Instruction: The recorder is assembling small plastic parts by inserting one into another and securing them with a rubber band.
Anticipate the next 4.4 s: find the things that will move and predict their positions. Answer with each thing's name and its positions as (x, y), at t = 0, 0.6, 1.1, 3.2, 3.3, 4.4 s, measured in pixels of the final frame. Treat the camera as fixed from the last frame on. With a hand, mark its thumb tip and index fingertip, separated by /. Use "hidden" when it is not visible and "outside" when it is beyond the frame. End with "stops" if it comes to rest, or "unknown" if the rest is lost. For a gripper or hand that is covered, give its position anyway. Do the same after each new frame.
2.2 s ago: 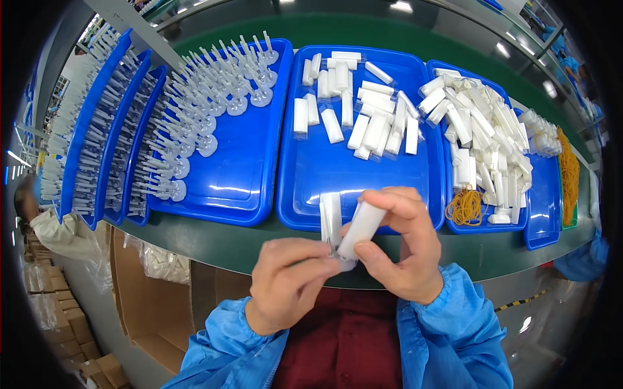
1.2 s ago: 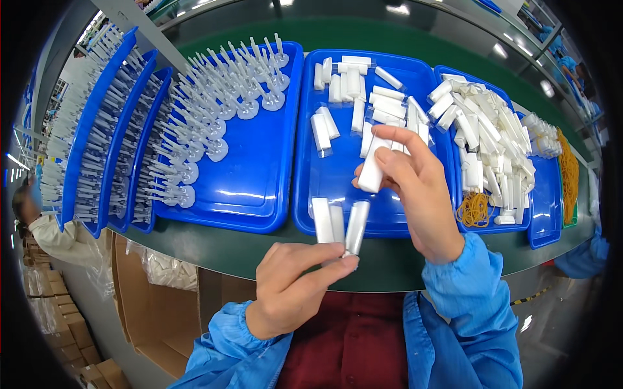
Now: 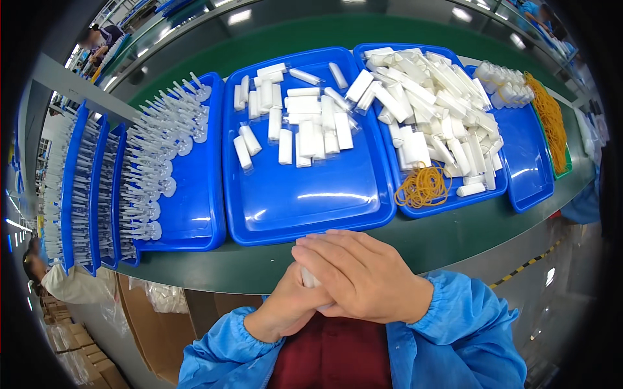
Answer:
clear pronged plastic base: (311, 282) (294, 268) (290, 251) (327, 250) (330, 250) (508, 110)
white plastic tube: (310, 275) (286, 256) (279, 241) (339, 253) (343, 251) hidden
white plastic tube: (286, 248) (303, 254) (295, 238) (330, 241) (334, 240) hidden
yellow rubber band: hidden (431, 170) (438, 157) hidden hidden hidden
left hand: (343, 285)/(344, 248) (340, 267)/(321, 253) (340, 231)/(318, 225) (348, 251)/(306, 179) (348, 252)/(310, 179) (198, 194)/(189, 172)
right hand: (321, 298)/(298, 245) (436, 173)/(442, 171) (446, 159)/(442, 155) (330, 277)/(323, 210) (327, 272)/(322, 211) (512, 108)/(519, 93)

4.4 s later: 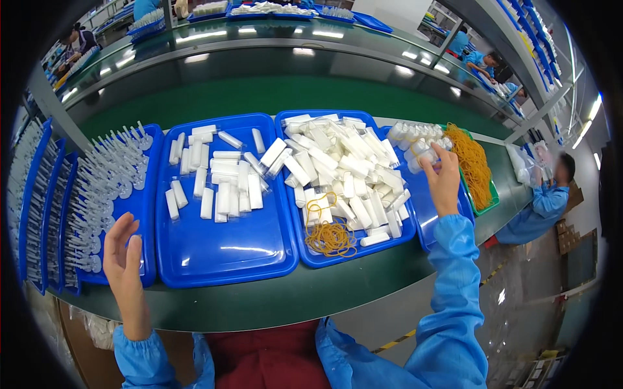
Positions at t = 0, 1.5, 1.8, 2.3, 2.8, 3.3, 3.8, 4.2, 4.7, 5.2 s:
clear pronged plastic base: hidden (195, 286) (220, 299) (219, 298) (201, 291) (223, 307) stops
white plastic tube: hidden (227, 222) (238, 245) (243, 252) (208, 267) (234, 286) (237, 287) (235, 288) (235, 288) (223, 283)
white plastic tube: hidden (219, 213) (219, 213) (219, 213) (224, 216) (238, 243) (244, 246) (245, 248) (245, 251) (232, 278)
left hand: (133, 237)/(127, 217) (188, 293)/(189, 284) (229, 314)/(229, 306) (224, 313)/(224, 304) (208, 301)/(197, 289) (223, 318)/(222, 303) (226, 317)/(227, 306) (224, 318)/(227, 307) (224, 318)/(227, 306) (225, 314)/(219, 304)
right hand: (424, 159)/(433, 144) (220, 228)/(227, 195) (232, 240)/(238, 216) (237, 252)/(241, 224) (239, 217)/(224, 203) (241, 228)/(234, 211) (248, 237)/(246, 213) (248, 234)/(246, 213) (248, 241)/(248, 215) (237, 268)/(233, 239)

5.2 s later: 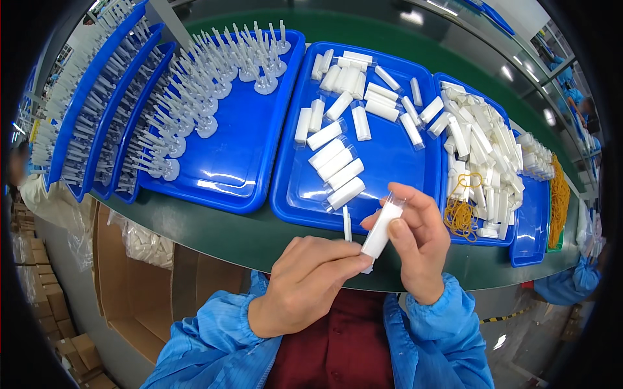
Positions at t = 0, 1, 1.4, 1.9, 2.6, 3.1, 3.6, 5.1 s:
clear pronged plastic base: (363, 265) (339, 244) (353, 246) (370, 260) (331, 234) (356, 262) (360, 262) (422, 302)
white plastic tube: (365, 232) (339, 212) (337, 211) (353, 226) (301, 197) hidden hidden hidden
white plastic tube: (382, 230) (352, 219) (361, 219) hidden hidden hidden hidden hidden
white plastic tube: (346, 193) (396, 172) (397, 202) (407, 202) (330, 200) (344, 229) (342, 224) hidden
white plastic tube: (346, 174) (346, 174) (346, 174) (346, 174) (332, 156) (385, 185) (369, 231) (342, 237)
left hand: (346, 268)/(360, 257) (328, 253)/(334, 245) (334, 260)/(360, 253) (346, 275)/(376, 269) (306, 236)/(311, 226) (339, 277)/(363, 268) (338, 270)/(355, 262) (384, 243)/(369, 242)
right hand: (393, 221)/(392, 186) (408, 182)/(398, 143) (395, 213)/(403, 164) (411, 198)/(408, 168) (355, 185)/(346, 169) (385, 177)/(383, 152) (356, 238)/(374, 201) (419, 261)/(424, 255)

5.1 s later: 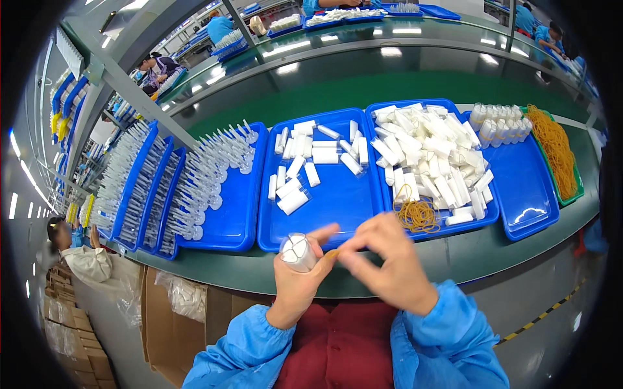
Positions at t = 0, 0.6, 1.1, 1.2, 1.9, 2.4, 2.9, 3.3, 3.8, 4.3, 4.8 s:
clear pronged plastic base: (300, 263) (304, 256) (273, 224) (264, 217) (340, 262) (527, 155) (524, 150) (521, 147) (516, 142) stops
white plastic tube: (298, 252) (300, 243) (268, 215) (260, 208) hidden hidden hidden hidden hidden hidden hidden
yellow rubber band: (334, 253) (343, 244) (318, 240) (306, 218) (322, 255) hidden hidden hidden hidden hidden hidden
clear pronged plastic base: (214, 201) (214, 201) (214, 201) (214, 201) hidden hidden hidden hidden (223, 223) (251, 247) (285, 262)
white plastic tube: (295, 203) (295, 203) (295, 203) (295, 203) (295, 203) (295, 203) (295, 203) (295, 203) (300, 209) (314, 210) (337, 230)
left hand: (334, 252)/(321, 253) (334, 249)/(323, 243) (292, 229)/(289, 224) (292, 214)/(290, 210) (356, 266)/(333, 199) (324, 248)/(314, 198) (238, 213)/(237, 201) (221, 198)/(220, 191) (232, 230)/(230, 221) (271, 260)/(261, 248) (307, 278)/(302, 263)
right hand: (350, 255)/(354, 250) (348, 235)/(343, 222) (366, 252)/(363, 248) (387, 206)/(367, 210) (328, 270)/(323, 231) (530, 152)/(539, 139) (536, 141)/(539, 132) (506, 118)/(505, 101) (314, 205)/(309, 200) (317, 187)/(320, 204) (334, 196)/(343, 219)

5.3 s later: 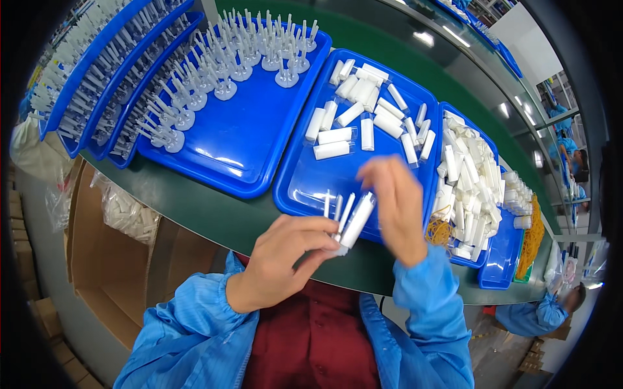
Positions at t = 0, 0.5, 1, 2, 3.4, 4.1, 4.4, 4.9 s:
clear pronged plastic base: (337, 243) (330, 240) (355, 262) (320, 232) (350, 261) (324, 239) (348, 260) (344, 264)
white plastic tube: (357, 221) (343, 212) (367, 237) hidden hidden hidden hidden hidden
white plastic tube: (367, 134) (386, 159) (393, 202) (333, 195) (342, 225) hidden hidden hidden
white plastic tube: (332, 150) (332, 150) (332, 150) (332, 150) (371, 252) (308, 206) (337, 226) (354, 235)
white plastic tube: (335, 136) (335, 136) (335, 136) (335, 136) (335, 136) (381, 176) (388, 224) (368, 264)
left hand: (331, 254)/(333, 243) (321, 251)/(334, 235) (341, 271)/(362, 257) (311, 238)/(306, 224) (340, 276)/(350, 263) (309, 255)/(324, 246) (333, 275)/(355, 267) (353, 290)/(334, 188)
right hand: (372, 172)/(372, 173) (394, 162)/(394, 131) (408, 186)/(403, 169) (354, 174)/(356, 153) (369, 228)/(369, 234) (403, 159)/(390, 164) (399, 185)/(389, 198) (375, 235)/(377, 240)

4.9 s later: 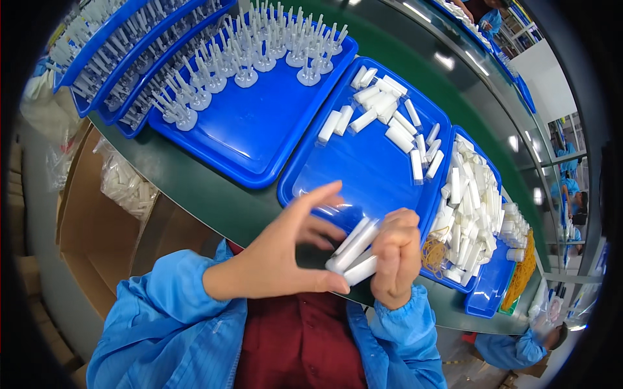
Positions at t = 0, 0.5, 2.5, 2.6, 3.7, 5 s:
clear pronged plastic base: (338, 267) (341, 269) (360, 261) (359, 262) (372, 275) (510, 254)
white plastic tube: (361, 270) (343, 259) (371, 247) (371, 250) (383, 276) hidden
yellow rubber band: hidden hidden (411, 262) (406, 260) (356, 273) hidden
left hand: (344, 294)/(338, 191) (364, 286)/(362, 266) (386, 287)/(376, 272) (380, 288)/(374, 274) (375, 269)/(397, 194) (322, 168)/(330, 144)
right hand: (373, 243)/(374, 248) (331, 291)/(359, 235) (385, 264)/(428, 227) (371, 273)/(417, 225) (347, 285)/(375, 245) (510, 255)/(519, 253)

